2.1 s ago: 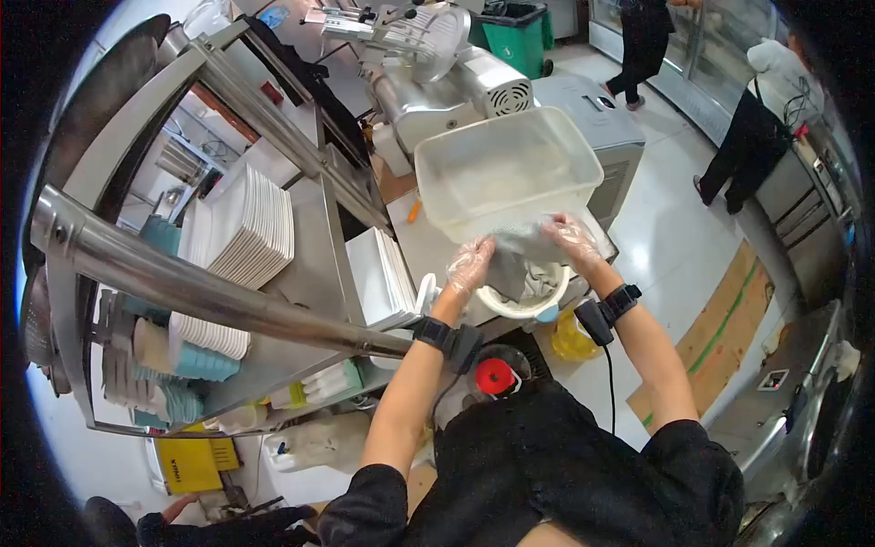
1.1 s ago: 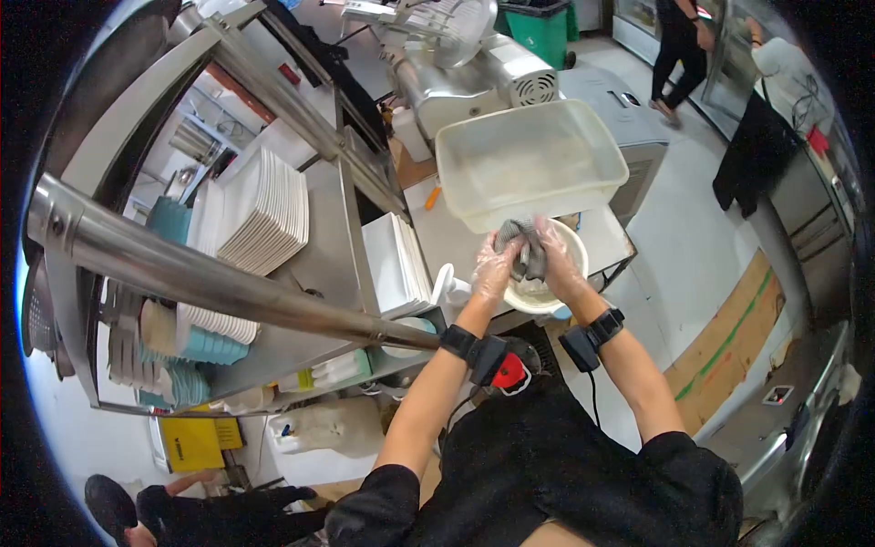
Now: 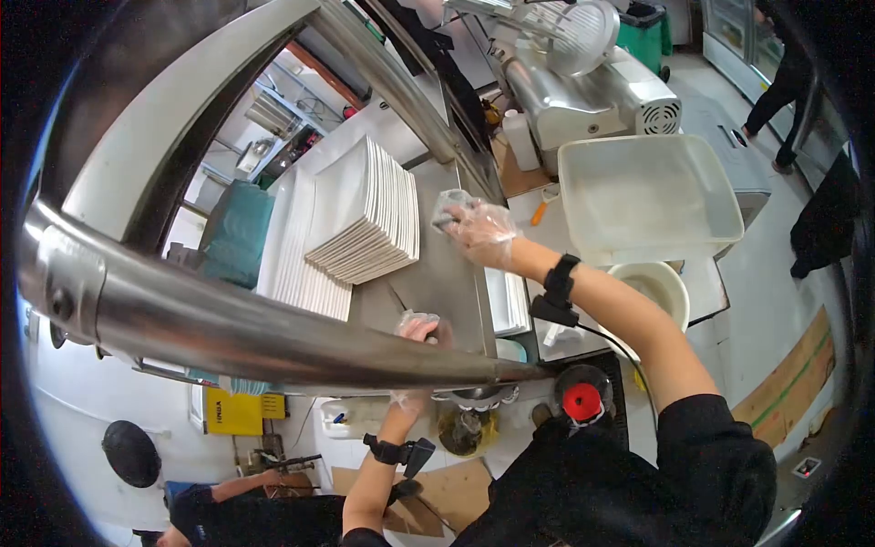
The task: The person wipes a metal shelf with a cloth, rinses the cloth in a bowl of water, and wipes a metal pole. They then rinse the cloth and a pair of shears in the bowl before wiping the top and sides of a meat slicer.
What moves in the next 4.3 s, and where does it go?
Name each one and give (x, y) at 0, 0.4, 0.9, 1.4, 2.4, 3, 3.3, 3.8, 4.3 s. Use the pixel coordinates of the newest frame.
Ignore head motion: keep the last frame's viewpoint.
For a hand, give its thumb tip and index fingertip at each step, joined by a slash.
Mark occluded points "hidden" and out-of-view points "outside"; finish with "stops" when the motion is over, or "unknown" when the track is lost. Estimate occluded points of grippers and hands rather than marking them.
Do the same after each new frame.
dark grey ribbed cloth: (451, 211) (428, 170) (444, 204) (436, 186) (440, 176) (459, 209) (458, 220) (453, 182) (458, 187)
left hand: (437, 339)/(434, 326) (437, 340)/(439, 316) (435, 337)/(439, 317) (434, 334)/(439, 319) (472, 186)/(442, 175) (477, 249)/(468, 213) (455, 269)/(441, 216) (429, 340)/(414, 307) (434, 337)/(424, 311)
right hand: (455, 241)/(449, 231) (432, 190)/(433, 183) (450, 216)/(443, 210) (443, 200)/(436, 198) (528, 213)/(517, 187) (486, 226)/(483, 190) (456, 241)/(451, 205) (455, 199)/(458, 180) (452, 223)/(449, 193)

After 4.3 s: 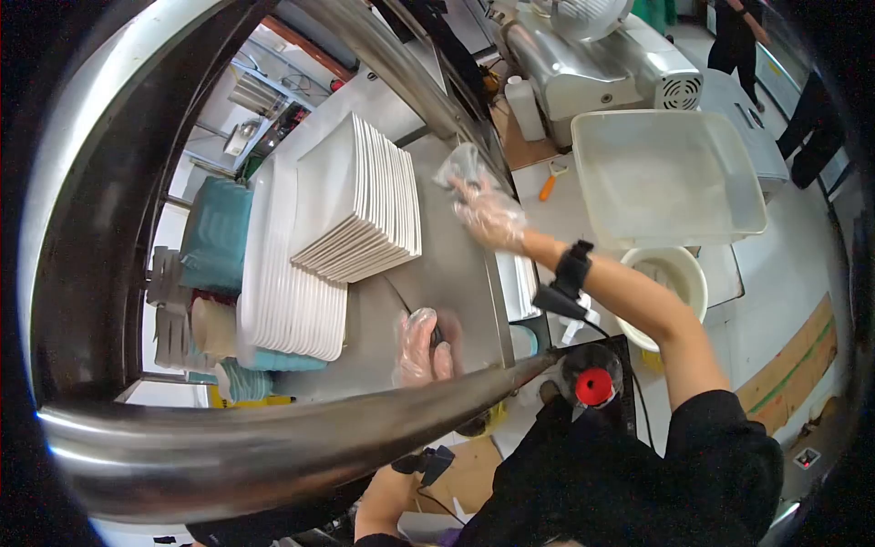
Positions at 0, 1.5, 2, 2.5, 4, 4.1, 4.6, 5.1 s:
dark grey ribbed cloth: (462, 168) (460, 180) (467, 293) (475, 241) (490, 289) (492, 306) (494, 293) (493, 318)
left hand: (443, 348)/(431, 320) (451, 347)/(443, 323) (447, 347)/(444, 329) (443, 348)/(432, 324) (467, 320)/(491, 304) (467, 345)/(489, 323) (466, 329)/(489, 300) (459, 376)/(446, 342)
right hand: (457, 210)/(452, 175) (458, 219)/(451, 192) (492, 341)/(462, 322) (475, 289)/(466, 253) (506, 311)/(508, 288) (512, 331)/(511, 307) (505, 314)/(507, 282) (525, 336)/(522, 304)

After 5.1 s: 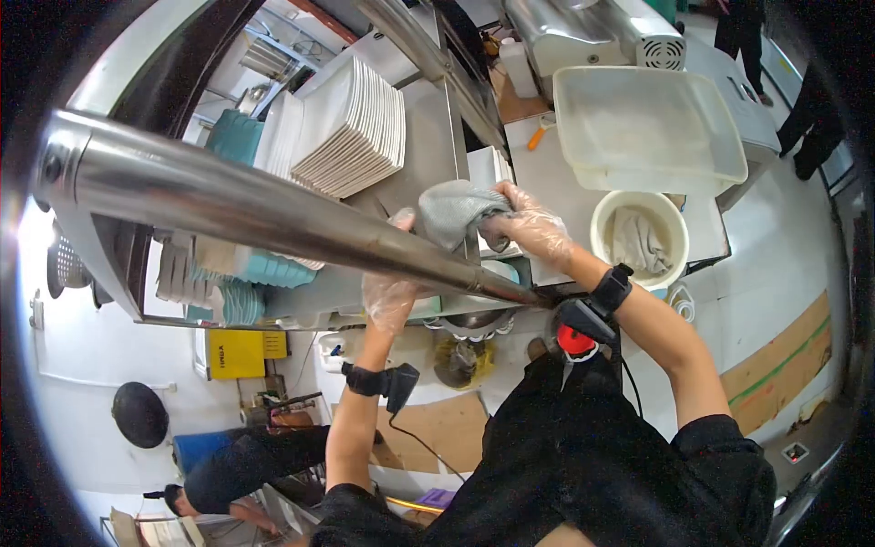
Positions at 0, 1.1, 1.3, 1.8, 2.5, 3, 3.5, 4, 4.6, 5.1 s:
dark grey ribbed cloth: (458, 211) (381, 333) (304, 282) (313, 261) (385, 244) (402, 266) (409, 275) (296, 245) (417, 280) (302, 242)
left hand: (424, 261)/(414, 227) (348, 335)/(338, 322) (263, 285)/(251, 256) (274, 251)/(264, 231) (362, 272)/(345, 228) (359, 271)/(359, 223) (361, 291)/(371, 233) (266, 253)/(268, 188) (375, 277)/(392, 233) (261, 258)/(273, 196)
right hand: (485, 226)/(486, 203) (410, 349)/(390, 303) (348, 267)/(320, 230) (352, 263)/(326, 225) (402, 264)/(410, 212) (405, 271)/(412, 221) (417, 272)/(439, 226) (303, 271)/(285, 209) (420, 270)/(439, 220) (315, 246)/(291, 187)

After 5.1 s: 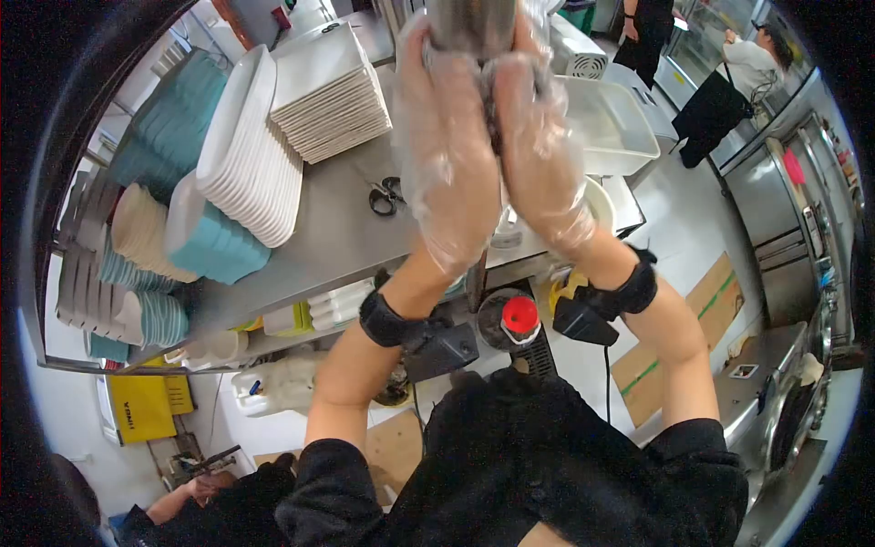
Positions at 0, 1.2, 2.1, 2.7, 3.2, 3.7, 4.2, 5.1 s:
dark grey ribbed cloth: (487, 79) (531, 268) (479, 235) (487, 250) (521, 252) (584, 235) (588, 196) (571, 191)
left hand: (452, 67)/(452, 31) (525, 286)/(514, 246) (394, 223)/(392, 204) (383, 288)/(388, 274) (435, 311)/(436, 296) (476, 295)/(473, 294) (538, 301)/(535, 297) (543, 279)/(539, 275)
right hand: (489, 92)/(500, 28) (529, 282)/(529, 243) (484, 236)/(461, 226) (499, 257)/(470, 249) (528, 256)/(539, 237) (591, 246)/(590, 223) (595, 205)/(605, 189) (581, 208)/(575, 201)

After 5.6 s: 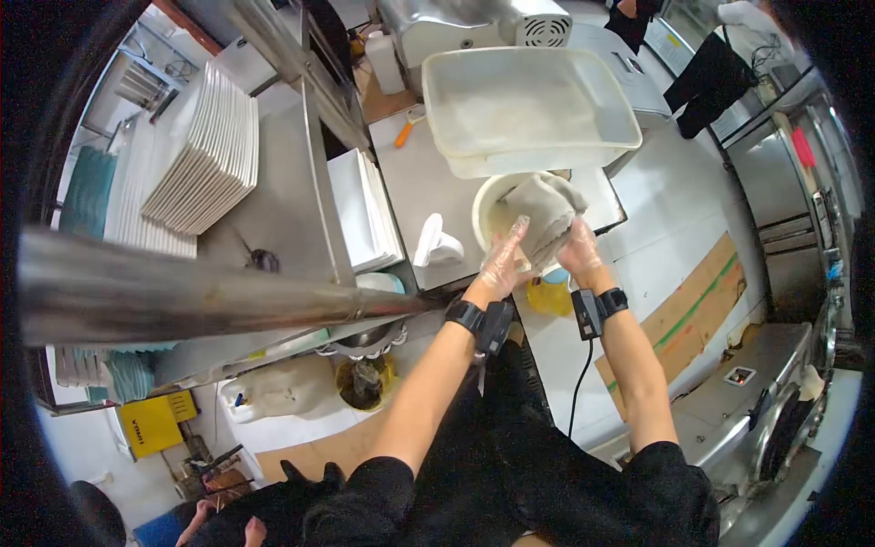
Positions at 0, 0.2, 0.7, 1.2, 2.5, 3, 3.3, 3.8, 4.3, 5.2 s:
off-white cloth: (541, 213) (548, 209) (549, 210) (552, 212) (545, 222) (544, 227) (541, 227) (555, 201) (565, 218) (428, 386)
left hand: (520, 228)/(515, 222) (526, 199)/(522, 205) (540, 214)/(533, 201) (538, 197)/(533, 200) (531, 200)/(526, 211) (530, 204)/(521, 227) (525, 206)/(518, 223) (536, 211)/(528, 207) (560, 220)/(543, 223) (404, 369)/(422, 368)
right hand: (569, 216)/(556, 204) (561, 206)/(541, 202) (553, 214)/(548, 215) (557, 199)/(540, 201) (542, 215)/(536, 210) (535, 217)/(538, 212) (536, 218)/(535, 215) (546, 210)/(552, 202) (573, 226)/(564, 225) (470, 386)/(466, 373)

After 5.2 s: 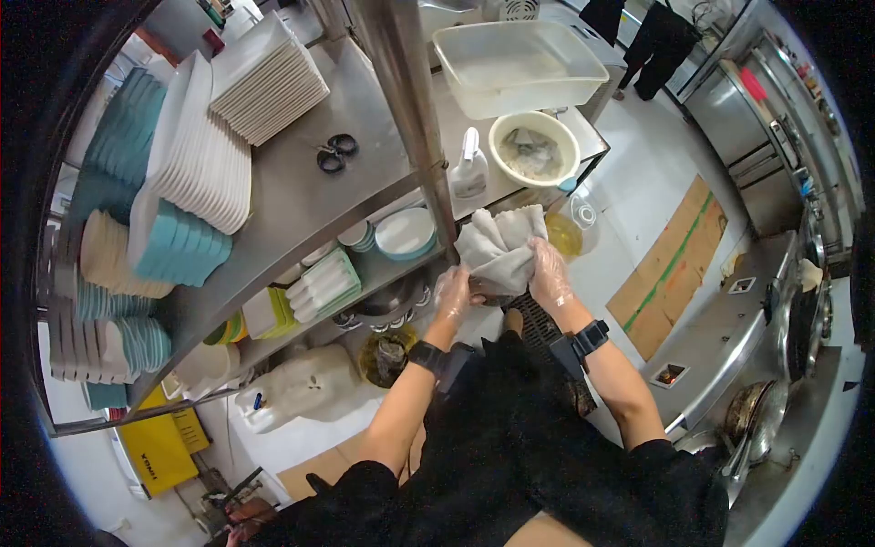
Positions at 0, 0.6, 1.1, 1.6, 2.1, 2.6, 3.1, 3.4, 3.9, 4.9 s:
off-white cloth: (499, 248) (462, 244) (448, 210) (438, 227) (442, 241) (348, 246) (286, 195) (288, 191) (292, 177) (369, 137)
black-handled scissors: (332, 152) (332, 152) (332, 152) (332, 152) (332, 152) (332, 152) (332, 152) (326, 153) (349, 180) (466, 232)
left hand: (464, 259)/(475, 268) (430, 243)/(426, 243) (441, 206)/(440, 209) (445, 236)/(438, 253) (446, 258)/(457, 255) (322, 243)/(347, 226) (323, 215)/(270, 173) (305, 208)/(283, 170) (299, 198)/(286, 155) (355, 166)/(381, 117)
right hand: (528, 262)/(525, 243) (490, 233)/(494, 219) (452, 180)/(455, 176) (455, 218)/(459, 224) (456, 269)/(455, 249) (373, 250)/(370, 205) (316, 189)/(305, 164) (344, 150)/(331, 144) (373, 214)/(348, 196) (476, 247)/(477, 229)

